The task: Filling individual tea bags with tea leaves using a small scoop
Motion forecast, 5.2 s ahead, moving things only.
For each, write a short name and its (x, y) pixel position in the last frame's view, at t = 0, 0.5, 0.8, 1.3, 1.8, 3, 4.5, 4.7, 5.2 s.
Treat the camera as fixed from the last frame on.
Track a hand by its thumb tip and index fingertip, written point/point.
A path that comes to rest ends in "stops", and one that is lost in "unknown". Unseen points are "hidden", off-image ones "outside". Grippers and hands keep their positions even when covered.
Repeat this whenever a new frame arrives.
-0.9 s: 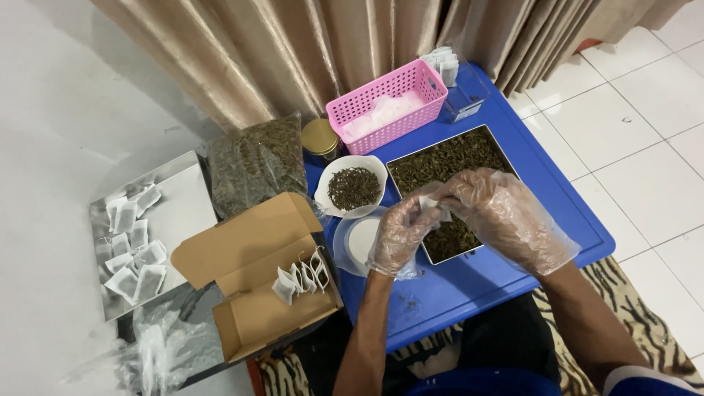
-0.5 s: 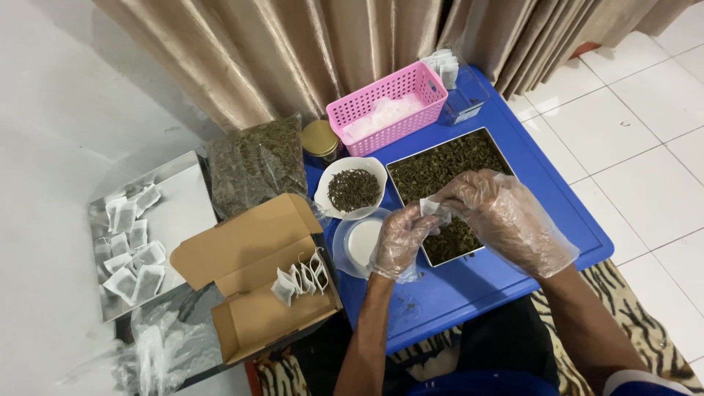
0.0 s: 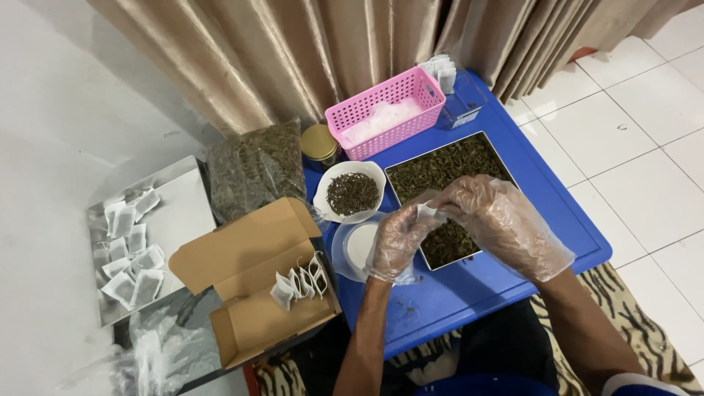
small white tea bag: (429, 213) (431, 211) (428, 213) (426, 215) (427, 214) (380, 224) (371, 246) stops
left hand: (440, 219)/(436, 196) (438, 219)/(435, 204) (442, 222)/(437, 208) (442, 221)/(438, 211) (442, 219)/(436, 208) (472, 321)/(477, 317) (462, 313)/(464, 309) (455, 310)/(458, 303) (453, 307)/(456, 302)
right hand: (430, 217)/(434, 205) (428, 210)/(434, 200) (434, 214)/(436, 205) (437, 214)/(437, 211) (436, 209)/(432, 202) (378, 215)/(376, 218) (376, 221)/(373, 214) (373, 222)/(372, 216) (373, 223)/(372, 220)

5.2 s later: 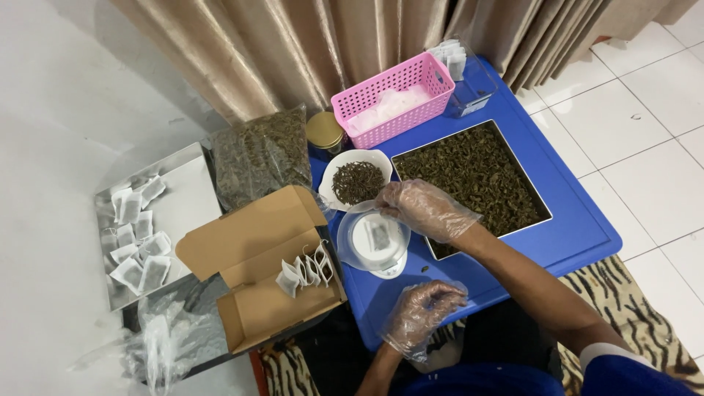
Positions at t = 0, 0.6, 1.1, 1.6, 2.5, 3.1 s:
small white tea bag: (378, 235) (378, 235) (379, 236) (378, 235) (395, 218) (395, 217)
left hand: (460, 297)/(464, 292) (458, 296)/(462, 292) (460, 299)/(465, 293) (460, 300)/(463, 293) (413, 222)/(403, 210) (415, 216)/(404, 207)
right hand: (381, 212)/(380, 209) (380, 220)/(386, 215) (377, 234)/(385, 209) (387, 227)/(383, 223) (400, 214)/(387, 192) (397, 214)/(394, 203)

